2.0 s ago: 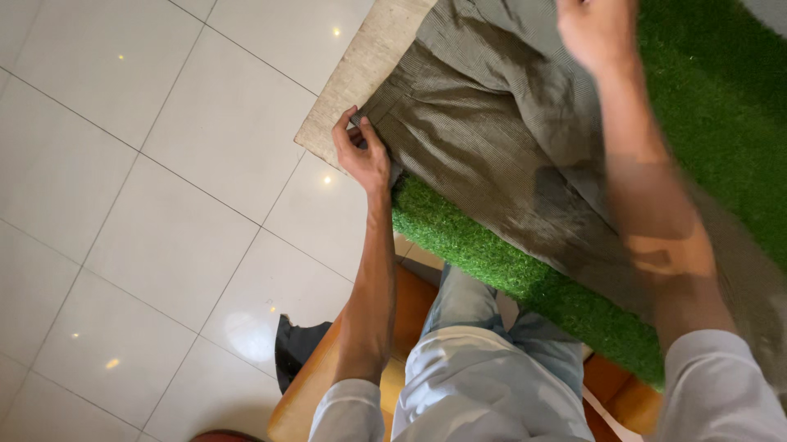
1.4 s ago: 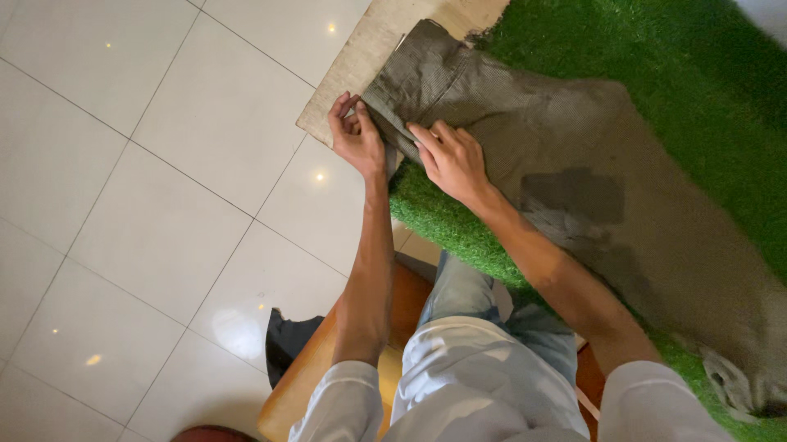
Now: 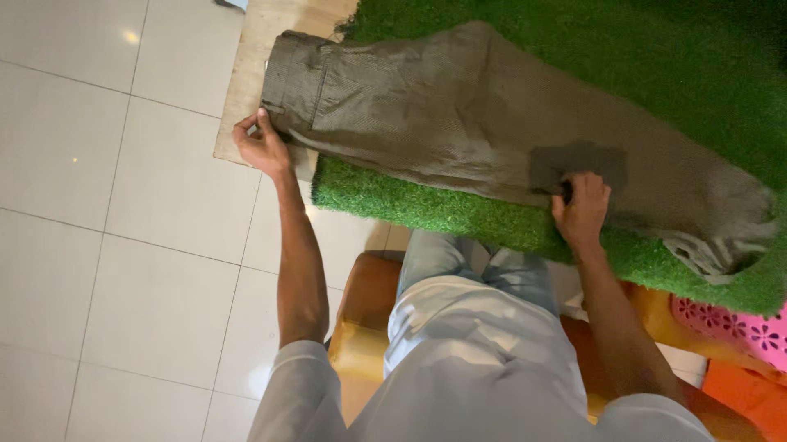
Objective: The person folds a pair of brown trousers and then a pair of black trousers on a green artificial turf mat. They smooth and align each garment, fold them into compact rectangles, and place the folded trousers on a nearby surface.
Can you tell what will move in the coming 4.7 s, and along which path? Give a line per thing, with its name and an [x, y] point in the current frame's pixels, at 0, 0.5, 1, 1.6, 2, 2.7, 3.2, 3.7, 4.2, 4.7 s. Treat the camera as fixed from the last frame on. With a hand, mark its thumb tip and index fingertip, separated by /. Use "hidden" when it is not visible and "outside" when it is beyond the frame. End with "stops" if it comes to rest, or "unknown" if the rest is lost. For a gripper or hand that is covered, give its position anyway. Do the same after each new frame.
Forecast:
brown trousers: [504, 129] [515, 130] [529, 135] [519, 126] [520, 129] [523, 128] [525, 128] [526, 132] [535, 139] [546, 143]
left hand: [261, 112]/[259, 120] [256, 125]/[253, 130] [431, 154]/[426, 126] [495, 161]/[492, 127] [558, 177]/[557, 143] [578, 181]/[584, 148] [578, 180]/[585, 147] [579, 179]/[584, 147] [643, 223]/[646, 179] [628, 225]/[670, 220]
right hand: [557, 196]/[567, 181] [639, 222]/[649, 215] [645, 230]/[657, 217] [729, 255]/[748, 246] [735, 274]/[758, 250] [760, 276]/outside [754, 274]/[748, 279] [781, 280]/[782, 268] outside outside

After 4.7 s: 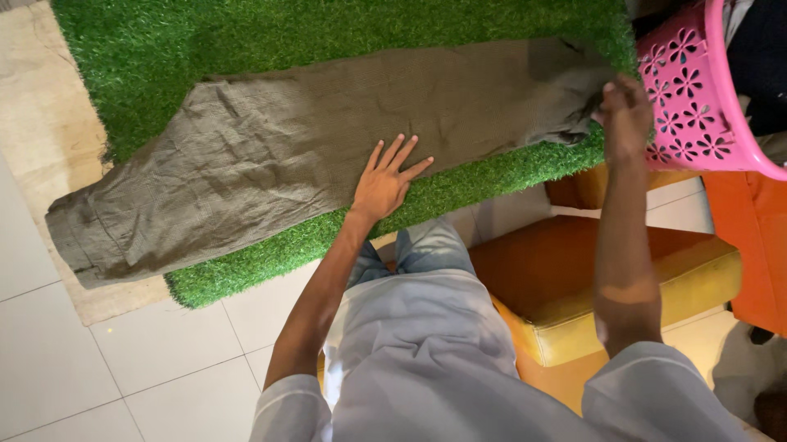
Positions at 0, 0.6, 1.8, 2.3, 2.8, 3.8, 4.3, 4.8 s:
brown trousers: [332, 135] [323, 138] [313, 146] stops
left hand: [407, 182]/[431, 158] [400, 161]/[403, 128] [381, 163]/[351, 129] [257, 219]/[239, 190] [174, 252]/[137, 230] [66, 281]/[30, 270] [88, 224]/[47, 214] [106, 192]/[86, 174]
right hand: [613, 85]/[616, 77] [558, 90]/[566, 73] [435, 119]/[456, 85] [400, 149]/[402, 113] [390, 146]/[413, 112] [302, 175]/[302, 140] [278, 159]/[289, 115] [252, 141]/[248, 95]

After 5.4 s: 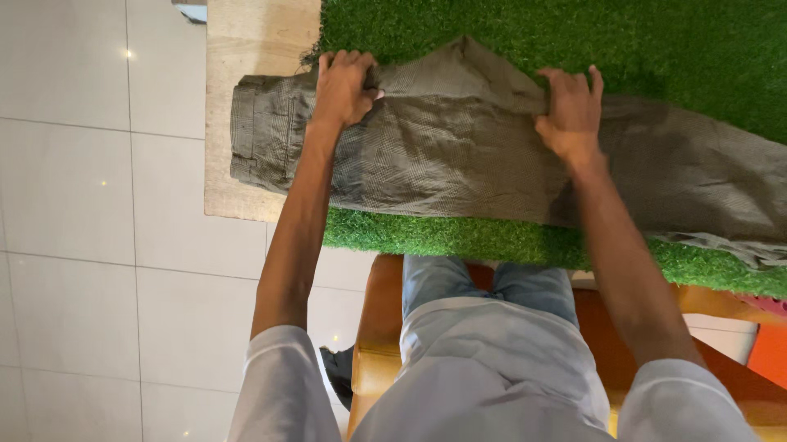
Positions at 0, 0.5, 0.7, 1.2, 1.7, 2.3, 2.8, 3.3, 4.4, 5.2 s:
brown trousers: [498, 147] [505, 159] [508, 159] [508, 159] [508, 159] [508, 159] [508, 159] [508, 159] [486, 144] [462, 141]
left hand: [375, 95]/[374, 68] [361, 112]/[359, 66] [388, 128]/[423, 64] [403, 163]/[451, 133] [447, 187]/[448, 134] [445, 192]/[447, 157] [468, 149]/[465, 119] [482, 161]/[469, 125] [578, 186]/[591, 154] [575, 183]/[587, 151]
right hand: [540, 117]/[543, 77] [541, 149]/[547, 100] [539, 150]/[553, 98] [563, 153]/[607, 110] [625, 158]/[662, 128] [515, 148]/[538, 113] [623, 154]/[658, 128] [627, 168]/[656, 139] [774, 209]/[781, 212] [637, 190]/[660, 145]

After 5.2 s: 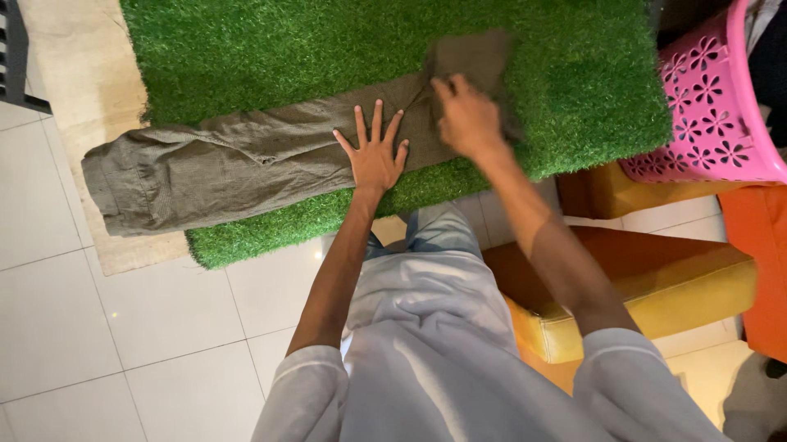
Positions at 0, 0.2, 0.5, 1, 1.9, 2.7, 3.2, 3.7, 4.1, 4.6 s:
left hand: [405, 142]/[399, 111] [404, 142]/[398, 112] [398, 123]/[394, 117] [402, 122]/[395, 115] [417, 128]/[409, 134] [419, 71]/[412, 73] [412, 68]/[404, 76] [431, 81]/[436, 54] [432, 72]/[427, 51] [419, 65]/[412, 71]
right hand: [448, 126]/[442, 81] [423, 144]/[417, 103] [418, 144]/[413, 114] [461, 153]/[452, 123] [432, 103]/[430, 62] [458, 61]/[458, 50] [476, 53]/[474, 55] [459, 90]/[475, 46] [489, 50]/[491, 23] [487, 52]/[492, 63]

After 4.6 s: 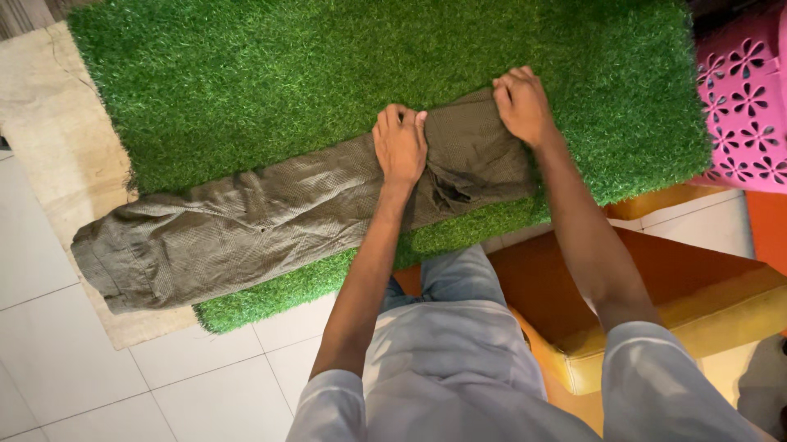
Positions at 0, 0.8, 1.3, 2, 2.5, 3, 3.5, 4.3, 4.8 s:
left hand: [423, 114]/[414, 117] [418, 115]/[409, 113] [444, 132]/[429, 96] [452, 155]/[440, 117] [460, 159]/[444, 119] [465, 125]/[456, 113] [444, 114]/[440, 110] [504, 166]/[470, 126] [482, 165]/[446, 124]
right hand: [497, 85]/[503, 96] [471, 100]/[478, 99] [470, 110]/[481, 86] [440, 205]/[450, 168] [535, 105]/[532, 82] [501, 116]/[495, 101] [496, 102]/[491, 107] [489, 99]/[490, 98] [495, 125]/[519, 89]

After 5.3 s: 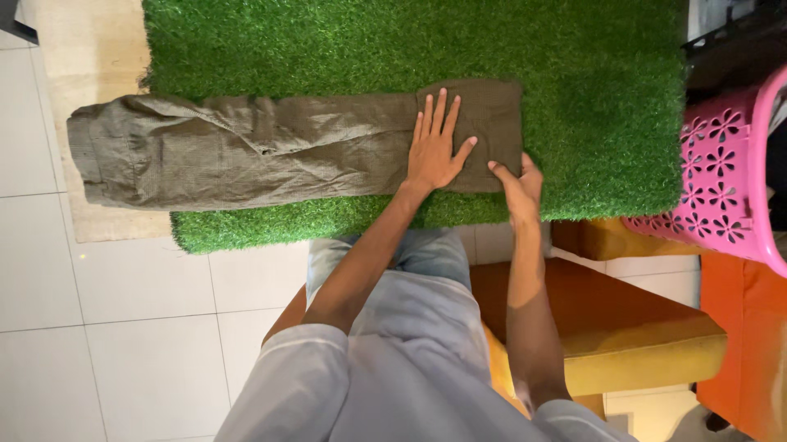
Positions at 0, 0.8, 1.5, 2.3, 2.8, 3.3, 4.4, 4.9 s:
brown trousers: [299, 147] [247, 154] [223, 160] [225, 151] [226, 156] [223, 153] [237, 159] [235, 157]
left hand: [473, 139]/[455, 96] [364, 105]/[374, 102] [298, 110]/[287, 81] [284, 87]/[293, 87] [290, 87]/[296, 104] [288, 97]/[292, 89] [275, 108]/[263, 91] [258, 147]/[235, 118]
right hand: [492, 165]/[502, 147] [355, 191]/[357, 139] [334, 153]/[340, 125] [331, 152]/[337, 113] [316, 116]/[312, 80] [312, 99]/[315, 95] [310, 105]/[319, 96] [316, 89]/[323, 86]

